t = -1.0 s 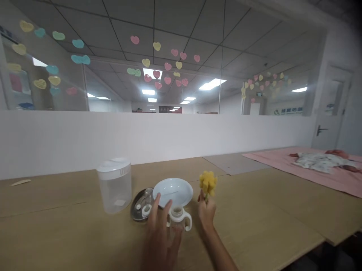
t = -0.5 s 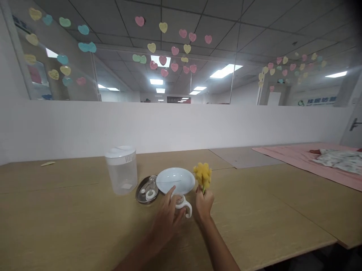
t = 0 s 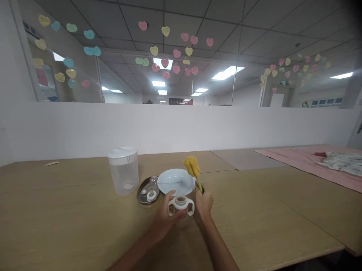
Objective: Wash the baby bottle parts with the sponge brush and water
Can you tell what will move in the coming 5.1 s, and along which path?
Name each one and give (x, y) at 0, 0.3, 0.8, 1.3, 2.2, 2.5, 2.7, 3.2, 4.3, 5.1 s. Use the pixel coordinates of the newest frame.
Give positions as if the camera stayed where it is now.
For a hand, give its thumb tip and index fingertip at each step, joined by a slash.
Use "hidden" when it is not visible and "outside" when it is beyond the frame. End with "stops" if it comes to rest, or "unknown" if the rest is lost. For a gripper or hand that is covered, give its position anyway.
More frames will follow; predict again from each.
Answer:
clear baby bottle with white handles: (181, 210) (181, 209) (167, 181) (163, 173) (169, 179) (167, 178) (166, 177) (168, 184) (161, 180) (151, 177)
yellow sponge brush with green handle: (196, 175) (195, 173) (193, 181) (189, 176) (183, 187) (181, 184) (181, 182) (183, 189) (186, 186) (195, 178)
left hand: (184, 208)/(176, 192) (185, 210)/(181, 201) (175, 183)/(169, 171) (169, 175)/(171, 166) (174, 184)/(180, 178) (171, 180)/(176, 177) (169, 180)/(175, 175) (173, 189)/(181, 182) (166, 186)/(175, 187) (160, 181)/(163, 183)
right hand: (198, 183)/(196, 190) (196, 182)/(198, 186) (206, 182)/(199, 190) (205, 182)/(201, 189) (193, 187)/(193, 195) (195, 185)/(194, 193) (196, 184)/(196, 192) (194, 188)/(193, 196) (203, 185)/(201, 195) (214, 184)/(209, 192)

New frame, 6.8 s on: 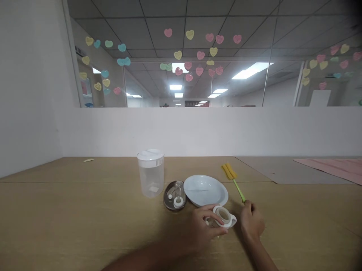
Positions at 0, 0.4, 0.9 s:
yellow sponge brush with green handle: (235, 182) (233, 185) (229, 204)
left hand: (231, 236)/(225, 229) (221, 227)/(217, 221) (222, 227)/(212, 194)
right hand: (249, 201)/(244, 204) (246, 203)/(243, 200) (234, 211)/(232, 212)

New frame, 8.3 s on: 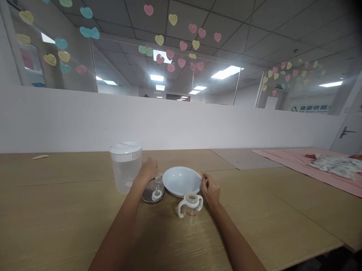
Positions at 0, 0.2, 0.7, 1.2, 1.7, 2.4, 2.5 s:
clear silicone bottle nipple: (158, 175) (176, 162) (188, 171) (188, 180) (190, 175) (191, 179) (191, 179)
left hand: (156, 167)/(158, 169) (171, 162)/(171, 163) (185, 173)/(189, 174) (184, 182)/(186, 186) (187, 179)/(188, 182) stops
right hand: (204, 178)/(202, 175) (206, 177)/(205, 174) (209, 175)/(207, 173) (200, 172)/(200, 172) stops

